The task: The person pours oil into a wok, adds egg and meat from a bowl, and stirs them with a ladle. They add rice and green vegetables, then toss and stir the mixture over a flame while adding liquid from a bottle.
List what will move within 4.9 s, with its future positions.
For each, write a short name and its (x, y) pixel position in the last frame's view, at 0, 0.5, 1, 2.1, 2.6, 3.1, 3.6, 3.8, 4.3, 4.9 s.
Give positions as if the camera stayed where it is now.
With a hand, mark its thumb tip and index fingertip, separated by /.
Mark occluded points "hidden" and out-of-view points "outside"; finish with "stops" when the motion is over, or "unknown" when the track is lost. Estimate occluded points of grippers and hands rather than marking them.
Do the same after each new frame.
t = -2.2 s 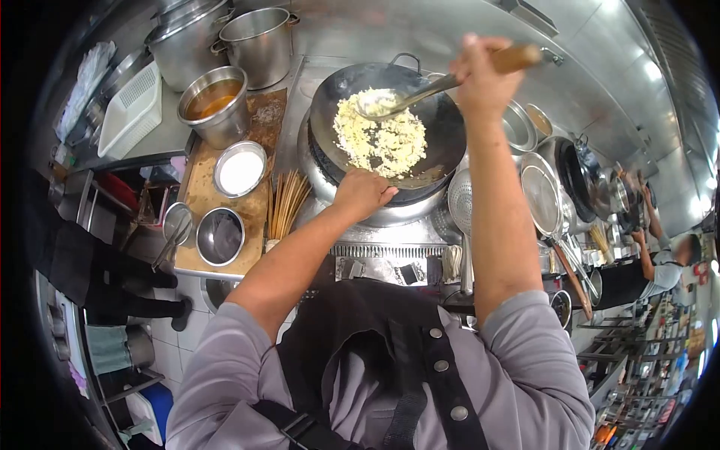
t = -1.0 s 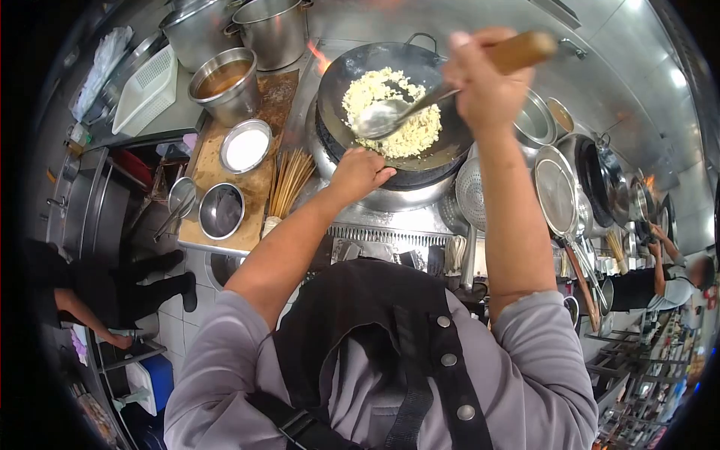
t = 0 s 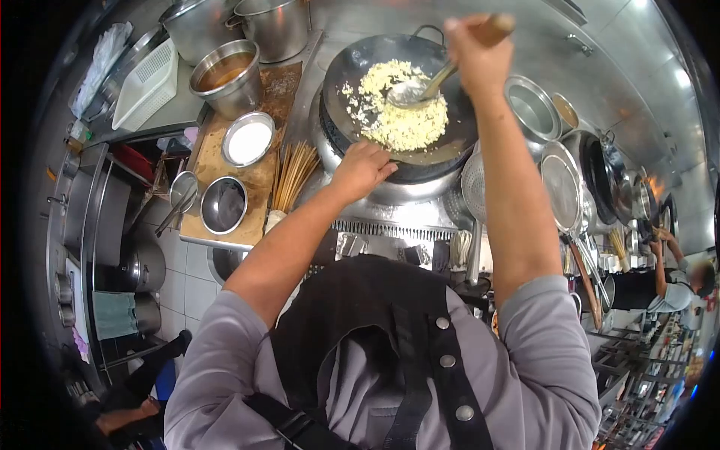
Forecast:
black wok: (401, 101) (404, 99) (402, 97) (403, 94) (403, 93) (409, 95) (410, 102) (409, 118) (403, 116) (388, 144)
steel ladle with wooden handle: (448, 70) (460, 104) (437, 85) (443, 71) (449, 63) (471, 65) (465, 92) (484, 104) (473, 95) (515, 69)
left hand: (394, 165)/(383, 162) (394, 167)/(383, 163) (397, 165)/(384, 163) (398, 163)/(383, 163) (399, 165)/(386, 165) (400, 164)/(387, 162) (419, 171)/(397, 175) (422, 175)/(403, 181) (415, 204)/(392, 205) (393, 244)/(370, 241)
right hand: (450, 24)/(461, 31) (476, 52)/(485, 62) (436, 40)/(448, 48) (451, 25)/(464, 32) (455, 10)/(471, 19) (487, 23)/(494, 32) (493, 45)/(499, 52) (509, 26)/(515, 36) (499, 25)/(507, 35) outside

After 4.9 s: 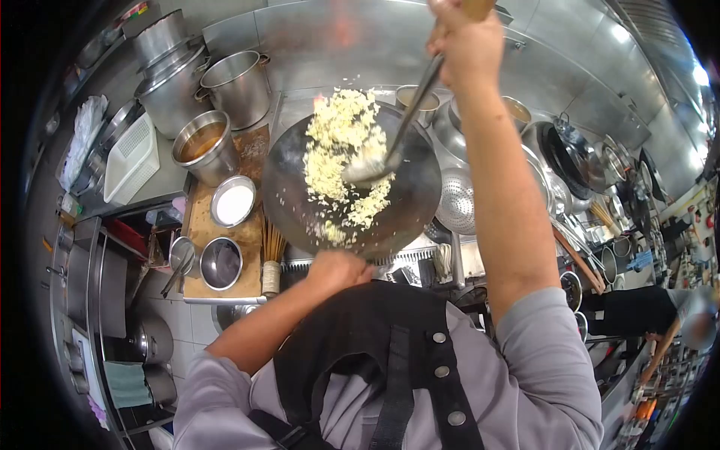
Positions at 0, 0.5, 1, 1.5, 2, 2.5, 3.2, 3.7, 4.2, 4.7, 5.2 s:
black wok: (351, 180) (349, 165) (351, 159) (346, 167) (352, 176) (352, 166) (355, 138) stops
steel ladle with wooden handle: (422, 90) (403, 103) (373, 124) (377, 110) (405, 84) (450, 55) (380, 94) (420, 104) (399, 141) (360, 119) (401, 114)
left hand: (373, 264)/(354, 266) (374, 235)/(354, 240) (378, 222)/(358, 229) (375, 246)/(357, 251) (372, 260)/(353, 262) (370, 240)/(349, 241) (368, 196)/(356, 196) stops
right hand: (424, 6)/(436, 15) (396, 11)/(407, 19) (362, 49)/(375, 57) (368, 53)/(380, 58) (400, 9)/(411, 20) outside (370, 48)/(381, 54) (429, 64)/(437, 68) (415, 96)/(426, 101) (349, 92)/(360, 94) (392, 79)/(403, 81)

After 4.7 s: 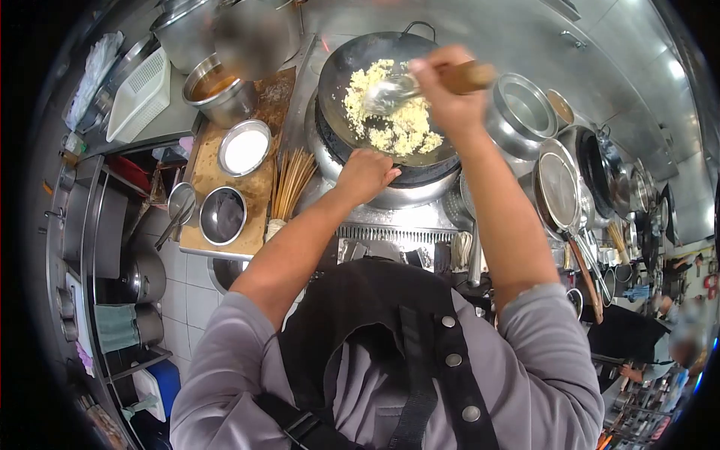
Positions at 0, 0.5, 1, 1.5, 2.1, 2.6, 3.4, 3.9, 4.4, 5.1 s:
black wok: (394, 100) (399, 98) (403, 94) (408, 99) (399, 146) (400, 145) (412, 112) (414, 113) (410, 128) (399, 145)
steel ladle with wooden handle: (422, 87) (472, 93) (429, 178) (437, 187) (449, 200) (453, 211) (446, 144) (472, 184) (466, 218) (445, 172)
left hand: (398, 170)/(385, 168) (398, 168)/(384, 168) (401, 171)/(386, 170) (409, 171)/(388, 172) (399, 243)/(376, 243) (400, 242)/(376, 240) (402, 174)/(387, 172) (402, 173)/(388, 171) (418, 195)/(396, 196) (400, 243)/(379, 242)
right hand: (414, 50)/(428, 55) (471, 48)/(482, 54) (450, 225)/(443, 192) (446, 254)/(456, 222) (473, 271)/(474, 234) (487, 286)/(487, 246) (451, 167)/(457, 146) (520, 238)/(506, 207) (512, 279)/(503, 243) (464, 244)/(467, 212)

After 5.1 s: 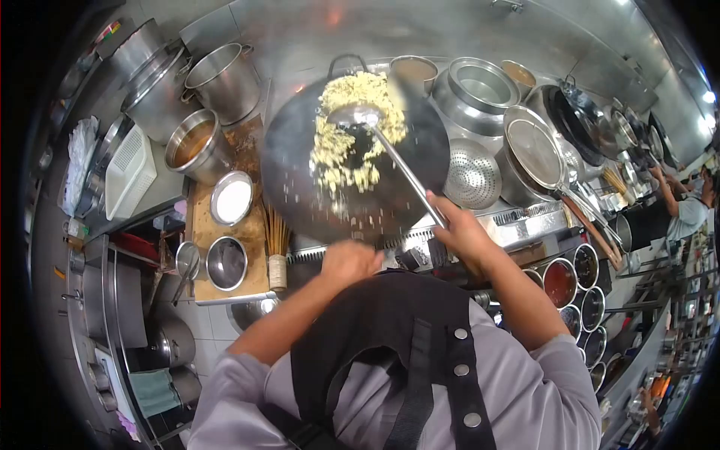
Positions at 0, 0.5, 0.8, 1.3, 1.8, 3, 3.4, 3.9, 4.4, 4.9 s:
black wok: (356, 157) (355, 163) (355, 132) (351, 146) (339, 140) (452, 308) (429, 295) (378, 244) (378, 248) (419, 272)
steel ladle with wooden handle: (405, 169) (411, 174) (413, 181) (408, 171) (436, 215) (482, 263) stops
small steel bowl: hidden hidden hidden hidden hidden outside outside (561, 367) (452, 312) outside
left hand: (381, 245)/(363, 250) (381, 251)/(362, 256) (383, 210)/(364, 217) (377, 233)/(358, 237) (371, 214)/(355, 218) (438, 340)/(418, 334) (427, 330)/(408, 322) (411, 326)/(397, 321) (409, 329)/(398, 325) (417, 327)/(403, 324)
right hand: (441, 230)/(435, 198) (452, 233)/(446, 201) (453, 238)/(447, 208) (440, 232)/(438, 203) (429, 300)/(443, 276) outside outside (552, 426)/(503, 430) (472, 336)/(463, 335) outside

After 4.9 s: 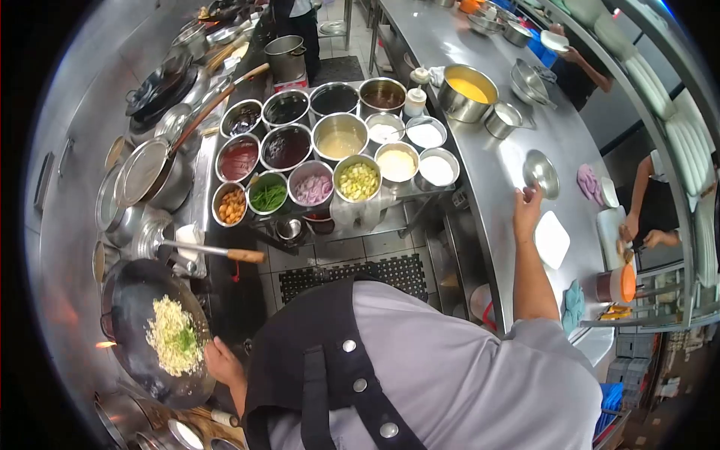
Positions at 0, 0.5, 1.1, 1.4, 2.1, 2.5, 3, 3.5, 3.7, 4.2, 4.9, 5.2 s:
black wok: (161, 333) (158, 311) (155, 345) (156, 359) (157, 342) (161, 322) (150, 311) (118, 332) (114, 340) (105, 346) (121, 342) (107, 341)
steel ladle with wooden handle: (200, 247) (200, 247) (200, 247) (200, 247) (200, 247) (200, 247) (200, 247) (200, 247) (189, 249) (141, 303) (124, 303) (138, 310)
squeeze bottle of dark sauce: (420, 80) (417, 76) (380, 16) (195, 256) (271, 208) (446, 40) (409, 64) (371, 92) (371, 92) hidden hidden hidden
left hand: (215, 335)/(218, 344) (213, 331)/(216, 341) (210, 335)/(213, 347) (210, 339)/(212, 351) (213, 334)/(220, 348) (212, 330)/(216, 340) (208, 320)/(211, 338) (141, 343)/(144, 358) (132, 335)/(138, 344) (126, 338)/(135, 351) (167, 338)/(174, 352) (136, 331)/(145, 343)
right hand: (513, 187)/(521, 182) (410, 78)/(418, 67) (367, 19)/outside (217, 255)/(183, 232) (261, 211)/(254, 162) (430, 35)/(459, 15) (422, 89)/(419, 76) (250, 157)/(241, 147) (226, 270)/(213, 246) (148, 276)/(143, 276) (145, 286)/(135, 283) (146, 291)/(139, 288)

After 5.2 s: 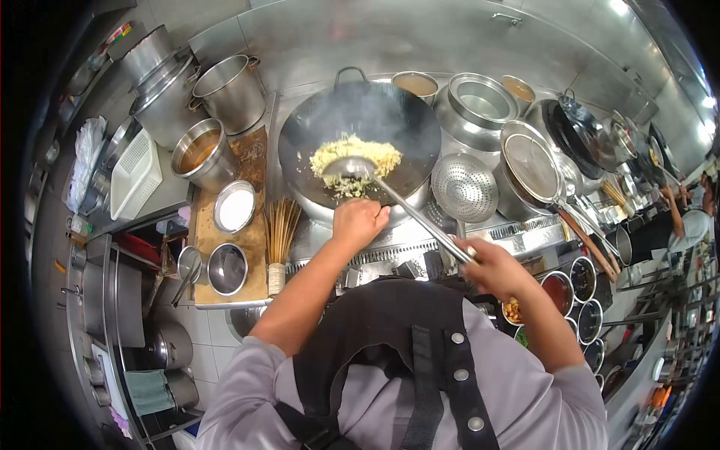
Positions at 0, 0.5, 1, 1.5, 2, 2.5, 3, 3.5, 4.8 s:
black wok: (359, 144) (357, 150) (355, 158) (355, 167) (352, 177) (346, 172) (345, 143) stops
steel ladle with wooden handle: (419, 216) (432, 189) (402, 186) (405, 182) (406, 179) (430, 179) (398, 160) (383, 185) (382, 175)
left hand: (389, 209)/(372, 217) (389, 221)/(372, 228) (386, 237)/(369, 243) (384, 255)/(366, 260) (383, 263)/(364, 268) (380, 248)/(362, 255) (372, 191)/(359, 195) stops
right hand: (466, 269)/(459, 241) (472, 252)/(469, 225) (447, 252)/(441, 224) (444, 244)/(439, 215) (449, 246)/(443, 219) (457, 248)/(454, 217) (406, 211)/(406, 190) (407, 207)/(399, 198) (398, 196)/(395, 192)

